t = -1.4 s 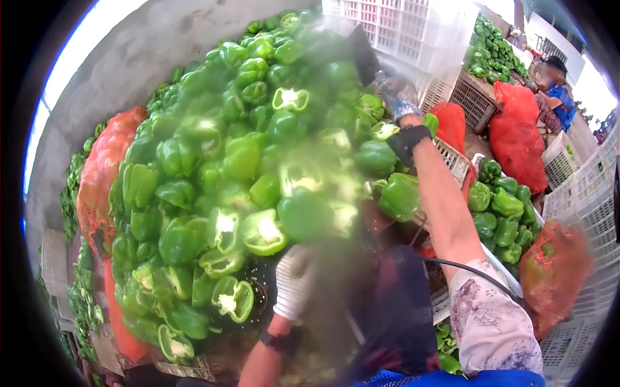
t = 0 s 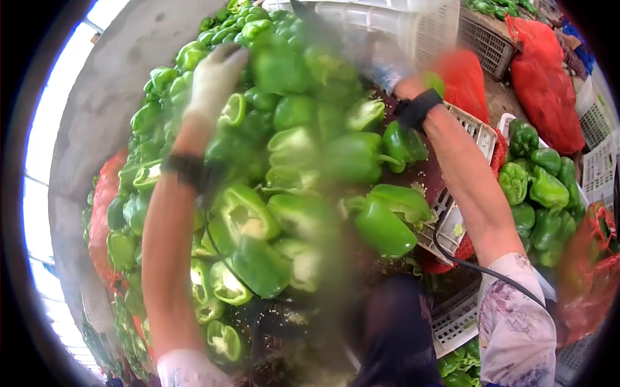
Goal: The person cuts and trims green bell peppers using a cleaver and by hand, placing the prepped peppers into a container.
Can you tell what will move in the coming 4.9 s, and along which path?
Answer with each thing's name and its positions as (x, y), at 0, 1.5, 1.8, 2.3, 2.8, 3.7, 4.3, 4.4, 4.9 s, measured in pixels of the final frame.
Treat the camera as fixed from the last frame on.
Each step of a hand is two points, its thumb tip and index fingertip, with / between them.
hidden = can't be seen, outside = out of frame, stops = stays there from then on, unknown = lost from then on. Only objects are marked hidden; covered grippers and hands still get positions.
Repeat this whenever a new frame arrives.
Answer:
cleaver with wooden handle: (318, 26) (258, 73) (243, 78) (209, 75) (201, 129) (257, 113) (260, 85) (257, 81) (193, 145)
large green bell pepper: (278, 66) (188, 213) (199, 231) (208, 288) (264, 351) (232, 335) stops
green bell pepper: hidden hidden hidden hidden hidden hidden (206, 86) (206, 82) (139, 316)
left hand: (249, 54)/(242, 45) (167, 231)/(176, 206) (198, 252)/(196, 214) (209, 315)/(195, 268) (252, 366)/(261, 343) (156, 86)/(150, 80) (195, 72)/(194, 59) (210, 78)/(210, 60) (163, 345)/(155, 327)
right hand: (347, 48)/(348, 44) (269, 85)/(285, 88) (262, 93)/(273, 92) (246, 88)/(255, 72) (235, 139)/(221, 122) (291, 141)/(298, 110) (311, 117)/(311, 103) (311, 112)/(310, 106) (248, 201)/(266, 165)

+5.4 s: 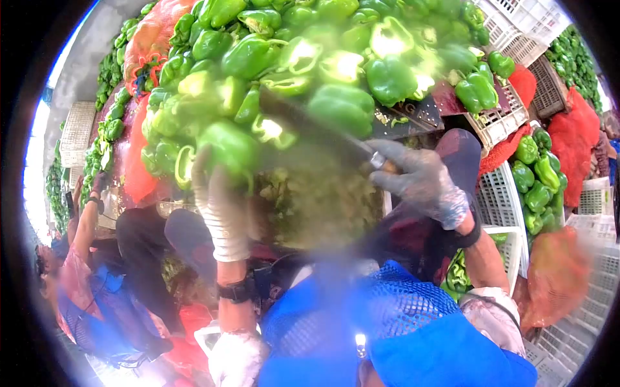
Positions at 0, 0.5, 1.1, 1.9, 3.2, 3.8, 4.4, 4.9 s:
cleaver with wooden handle: (318, 132) (326, 101) (322, 132) (400, 90) (363, 96) (398, 97) (337, 3) (463, 31)
large green bell pepper: (341, 109) (341, 109) (341, 109) (353, 89) (343, 101) (355, 101) hidden hidden
green bell pepper: (229, 147) (308, 125) (311, 138) hidden hidden hidden hidden hidden
left hand: (223, 165)/(212, 143) (300, 133)/(292, 115) (299, 147)/(294, 133) (363, 102)/(329, 62) (350, 139)/(319, 81) (358, 128)/(330, 75) (310, 15)/outside outside
right hand: (381, 167)/(372, 139) (370, 142)/(367, 113) (356, 176)/(353, 145) (414, 153)/(424, 114) (386, 143)/(376, 108) (409, 157)/(410, 132) (364, 62)/(366, 29) (464, 71)/(474, 63)

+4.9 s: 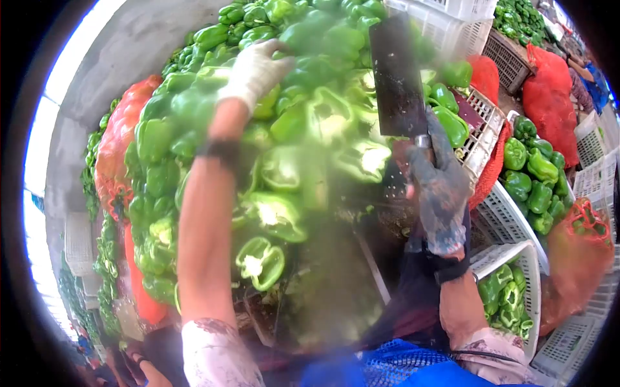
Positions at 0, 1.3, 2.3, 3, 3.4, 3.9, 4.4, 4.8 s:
cleaver with wooden handle: (398, 82) (402, 211) (379, 90) (404, 91) (404, 94) (431, 107) (389, 80) (362, 64)
left hand: (299, 66)/(288, 52) (284, 257)/(244, 236) (310, 237)/(276, 210) (307, 42)/(299, 22) (313, 40)/(317, 34) (333, 17)/(329, 10) (321, 59)/(315, 43) (215, 66)/(212, 61)
right hand: (414, 145)/(426, 117) (427, 275)/(430, 234) (397, 145)/(392, 132) (416, 155)/(422, 130) (422, 154)/(426, 133) (438, 162)/(447, 145) (407, 145)/(415, 110) (373, 120)/(371, 84)

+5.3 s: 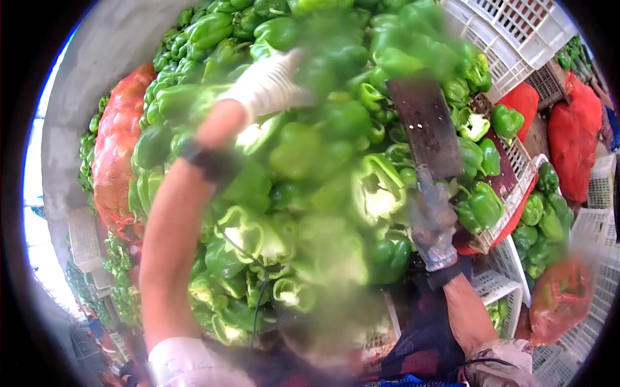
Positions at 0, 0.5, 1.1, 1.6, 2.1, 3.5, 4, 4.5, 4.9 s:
cleaver with wooden handle: (426, 131) (435, 122) (437, 117) (439, 124) (437, 123) (434, 133) (444, 135) (442, 125) (433, 127)
green bell pepper: (325, 70) (388, 136) stops
green bell pepper: hidden hidden (314, 73) (356, 203) (371, 222) hidden hidden hidden hidden
green bell pepper: hidden hidden hidden hidden (339, 26) (296, 132) (274, 142) stops
green bell pepper: hidden hidden hidden hidden hidden hidden (219, 17) (193, 46) (195, 196)
left hand: (305, 94)/(302, 64) (386, 132)/(381, 87) (327, 70)/(311, 41) (367, 211)/(370, 149) (372, 41)/(325, 31) (303, 140)/(291, 73) (226, 26)/(212, 9) (200, 53)/(182, 44) (201, 203)/(166, 192)

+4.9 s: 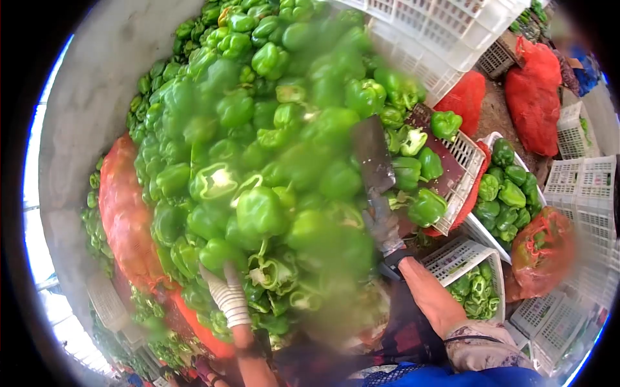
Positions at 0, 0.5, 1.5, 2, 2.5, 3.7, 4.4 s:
cleaver with wooden handle: (374, 157) (399, 108) (437, 166) (419, 241) (400, 377) (334, 356) (325, 328)
light green bell pepper: hidden hidden hidden hidden outside (306, 316) (309, 322)
left hand: (228, 261)/(198, 258) (233, 249)/(205, 237) (348, 65)/(328, 46) (209, 267)/(179, 250) outside (300, 330)/(292, 318) (303, 334)/(291, 326)
right hand: (365, 214)/(371, 192) (392, 170)/(396, 153) (447, 214)/(444, 196) (423, 281)/(419, 266) (415, 371)/(410, 362) (356, 355)/(346, 349) (349, 329)/(341, 321)

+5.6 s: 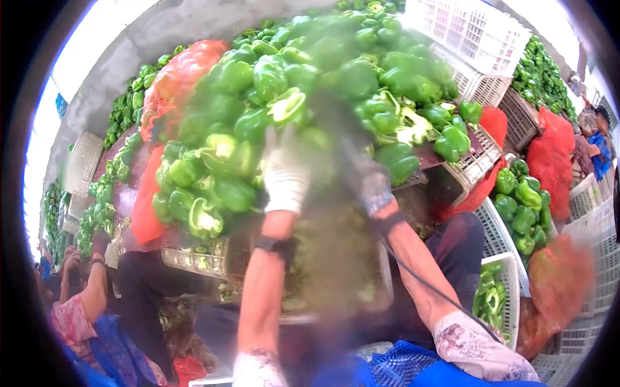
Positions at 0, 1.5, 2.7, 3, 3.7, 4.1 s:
cleaver with wooden handle: (334, 116) (335, 106) (331, 108) (330, 115) (275, 230) (287, 177)
left hand: (320, 153)/(291, 123) (208, 89)/(198, 91) unknown
right hand: (348, 160)/(346, 136) (337, 154)/(339, 131) (334, 155)/(336, 145) (330, 155)/(334, 133) (334, 256)/(317, 232) (342, 230)/(328, 199)

